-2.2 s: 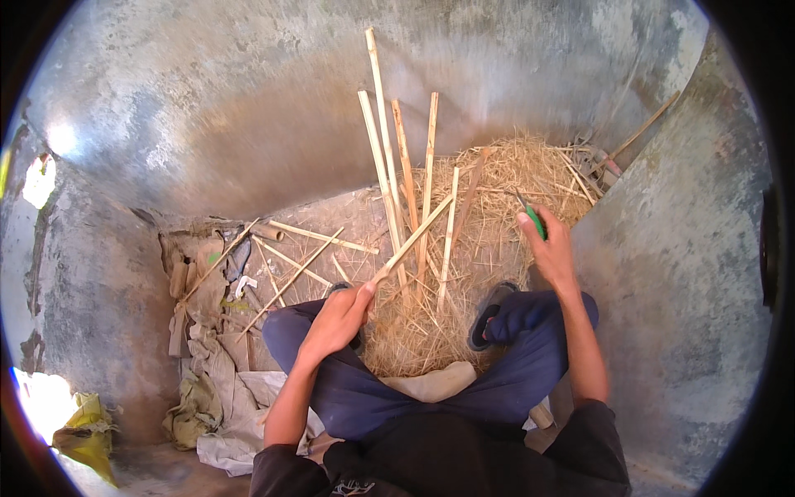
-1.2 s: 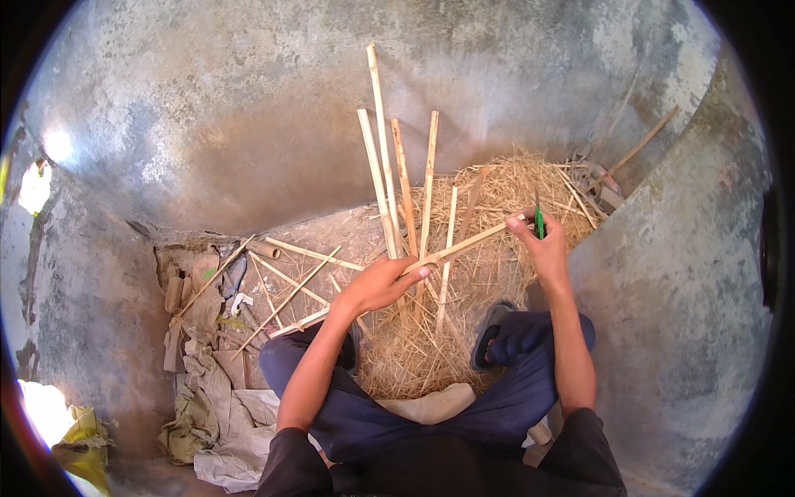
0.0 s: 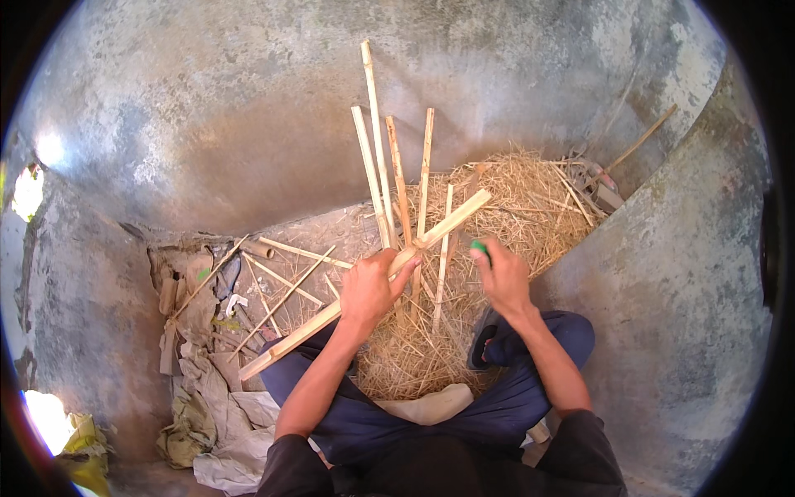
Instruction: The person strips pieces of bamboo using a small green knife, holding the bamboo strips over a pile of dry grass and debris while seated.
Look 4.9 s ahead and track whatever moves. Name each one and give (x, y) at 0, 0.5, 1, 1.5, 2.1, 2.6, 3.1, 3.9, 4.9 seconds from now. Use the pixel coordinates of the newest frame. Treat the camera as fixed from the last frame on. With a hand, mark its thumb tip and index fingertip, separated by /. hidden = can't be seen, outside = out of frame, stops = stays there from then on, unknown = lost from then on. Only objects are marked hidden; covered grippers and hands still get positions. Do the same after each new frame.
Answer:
green utility knife: (479, 248) (451, 261) (453, 260) (522, 218) (441, 264) (507, 235) (496, 232) (515, 233) (511, 232)
long split bamboo strip: (390, 270) (389, 292) (392, 289) (393, 282) (389, 293) (391, 297) (387, 292) (395, 295) (395, 302)
left hand: (417, 263)/(394, 266) (423, 277)/(396, 275) (426, 275)/(401, 276) (418, 273)/(394, 276) (420, 272)/(401, 281) (427, 274)/(406, 286) (420, 278)/(396, 277) (429, 284)/(407, 286) (436, 290)/(411, 282)
right hand: (476, 250)/(481, 247) (445, 265)/(454, 263) (448, 263)/(456, 263) (518, 216)/(522, 220) (437, 268)/(445, 267) (501, 227)/(507, 229) (479, 226)/(476, 222) (492, 228)/(488, 227) (490, 226)/(484, 237)

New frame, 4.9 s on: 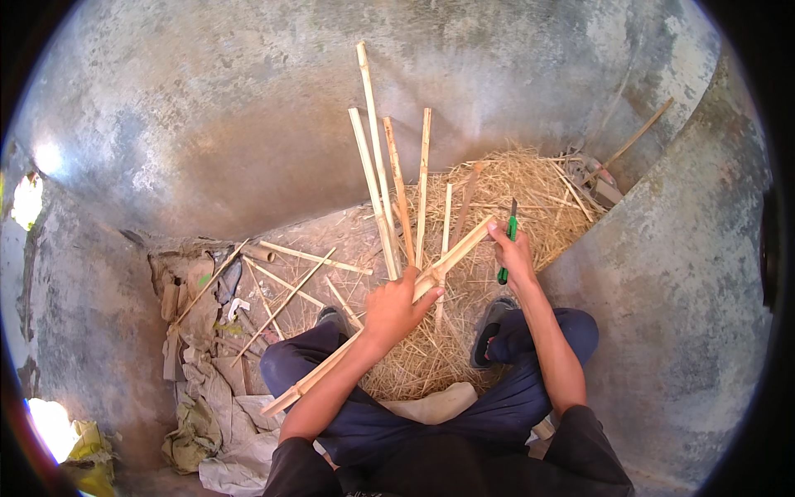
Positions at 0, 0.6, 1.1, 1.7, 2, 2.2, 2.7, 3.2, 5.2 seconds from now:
green utility knife: (512, 230) (460, 256) (457, 255) (455, 256) (460, 249) (514, 217) (440, 270) (513, 216) (464, 239)
left hand: (438, 289)/(414, 281) (422, 276)/(403, 277) (422, 276)/(403, 279) (423, 278)/(405, 281) (422, 278)/(404, 281) (424, 279)/(408, 290) (417, 271)/(403, 289) (417, 277)/(403, 295) (422, 277)/(403, 278)
right hand: (491, 224)/(485, 235) (456, 260)/(464, 261) (458, 255)/(467, 256) (455, 256)/(461, 257) (460, 251)/(465, 254) (502, 219)/(504, 226) (438, 272)/(443, 270) (505, 221)/(506, 225) (487, 232)/(489, 231)

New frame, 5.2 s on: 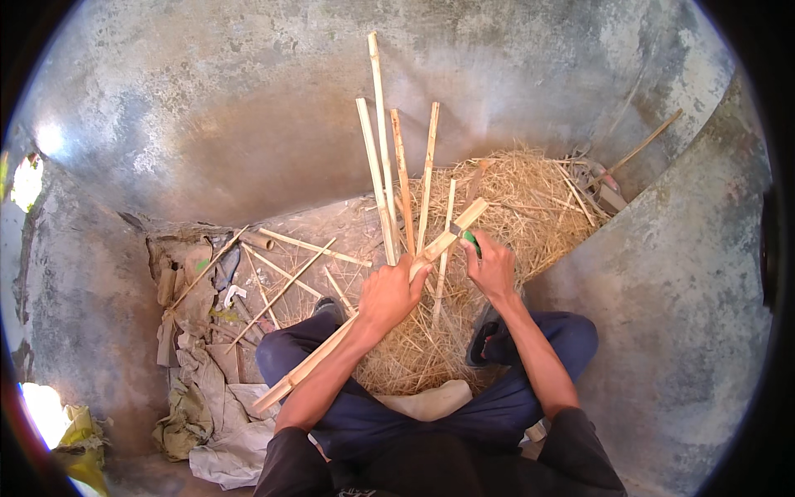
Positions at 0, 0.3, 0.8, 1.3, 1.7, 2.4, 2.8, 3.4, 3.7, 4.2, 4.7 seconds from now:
green utility knife: (468, 237) (512, 219) (483, 237) (481, 264) (482, 257) (507, 240) (485, 246) (441, 311) (438, 311) (442, 306) (480, 267)
long split bamboo strip: (388, 293) (364, 293) (360, 305) (350, 234) (374, 178) (375, 184) (430, 208) (457, 239) (455, 241) (453, 249) (450, 270)
left hand: (425, 272)/(406, 272) (402, 267)/(384, 266) (419, 280)/(410, 263) (419, 267)/(418, 242) (422, 258)/(407, 242) (380, 246)/(389, 246) (410, 292)/(409, 300) (426, 319)/(417, 322) (421, 319)/(413, 331) (424, 321)/(414, 329) (416, 338)/(402, 358)
right hand: (492, 231)/(494, 231) (506, 221)/(513, 225) (477, 243)/(473, 219) (460, 276)/(470, 268) (457, 261)/(463, 255) (487, 243)/(488, 229) (485, 253)/(484, 244) (436, 322)/(442, 306) (433, 322)/(440, 305) (438, 316)/(445, 302) (476, 272)/(483, 265)

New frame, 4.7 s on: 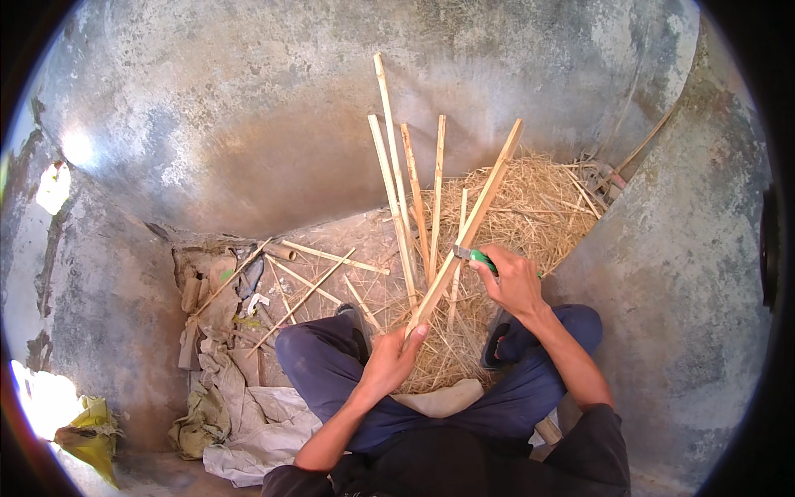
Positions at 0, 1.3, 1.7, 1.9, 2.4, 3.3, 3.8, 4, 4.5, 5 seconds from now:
green utility knife: (479, 258) (504, 214) (491, 253) (519, 193) (502, 209) (451, 303) (441, 319) (439, 320) (440, 322) (464, 276)
long split bamboo strip: (452, 263) (441, 283) (420, 261) (427, 260) (438, 271) (449, 244) (453, 248) (454, 248) (457, 249) (451, 255)
left hand: (422, 327)/(410, 348) (397, 349)/(393, 371) (388, 325)/(382, 341) (394, 325)/(383, 337) (405, 331)/(391, 338) (417, 322)/(415, 342) (425, 323)/(425, 325) (425, 325)/(423, 329) (427, 327)/(421, 335) (424, 333)/(416, 346)
right hand: (475, 262)/(482, 257) (498, 212)/(497, 222) (471, 260)/(469, 252) (492, 194)/(491, 187) (492, 212)/(498, 200) (443, 313)/(451, 301) (433, 327)/(440, 314) (433, 329)/(438, 315) (436, 331)/(439, 317) (462, 285)/(469, 276)

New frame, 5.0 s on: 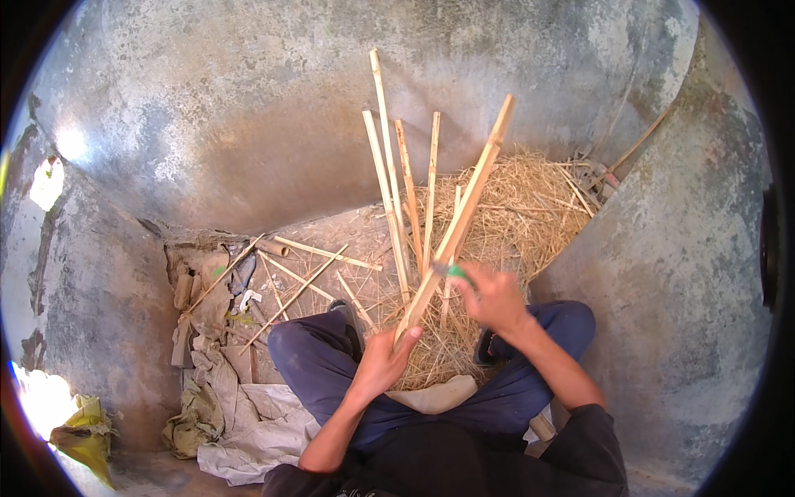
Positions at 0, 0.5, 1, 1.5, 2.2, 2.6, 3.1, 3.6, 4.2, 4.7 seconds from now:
green utility knife: (457, 272) (452, 301) (446, 293) (499, 230) (440, 306) (500, 226) (497, 239) (483, 260) (441, 307) (448, 280)
long split bamboo strip: (445, 251) (451, 258) (447, 249) (435, 270) (450, 252) (453, 273) (446, 268) (444, 270) (443, 266) (432, 269)
left hand: (418, 329)/(409, 342) (424, 334)/(418, 341) (424, 327)/(417, 336) (405, 344)/(397, 366) (421, 335)/(414, 333) (415, 355)/(405, 360) (394, 340)/(398, 369) (418, 332)/(424, 342) (418, 321)/(420, 341) (409, 323)/(405, 349)
right hand: (456, 281)/(462, 272) (446, 309)/(454, 299) (441, 301)/(447, 288) (491, 235)/(494, 232) (436, 313)/(443, 301) (490, 232)/(495, 228) (476, 236)/(468, 237) (454, 262)/(448, 259) (435, 314)/(445, 304) (444, 287)/(457, 280)

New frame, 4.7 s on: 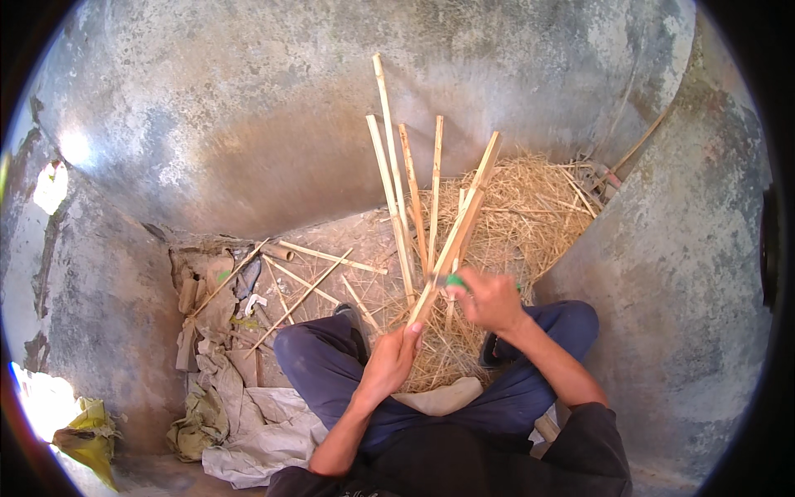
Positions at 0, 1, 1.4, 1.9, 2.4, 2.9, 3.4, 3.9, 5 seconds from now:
green utility knife: (455, 282) (447, 306) (455, 298) (502, 235) (497, 273) (504, 231) (508, 241) (510, 245) (524, 264)
long split bamboo strip: (439, 271) (445, 276) (447, 276) (451, 296) (447, 286) (450, 291) (450, 293) (447, 296) (427, 266)
left hand: (416, 324)/(412, 350) (420, 332)/(413, 349) (426, 330)/(418, 346) (422, 350)/(416, 369) (418, 339)/(410, 357) (423, 343)/(407, 354) (423, 345)/(406, 355) (418, 346)/(407, 359) (407, 317)/(399, 326)
right hand: (451, 289)/(464, 282) (442, 313)/(453, 305) (447, 306)/(455, 293) (496, 240)/(502, 238) (478, 279)/(489, 268) (495, 235)/(504, 225) (503, 242)/(502, 233) (500, 242)/(495, 234) (515, 268)/(519, 245)

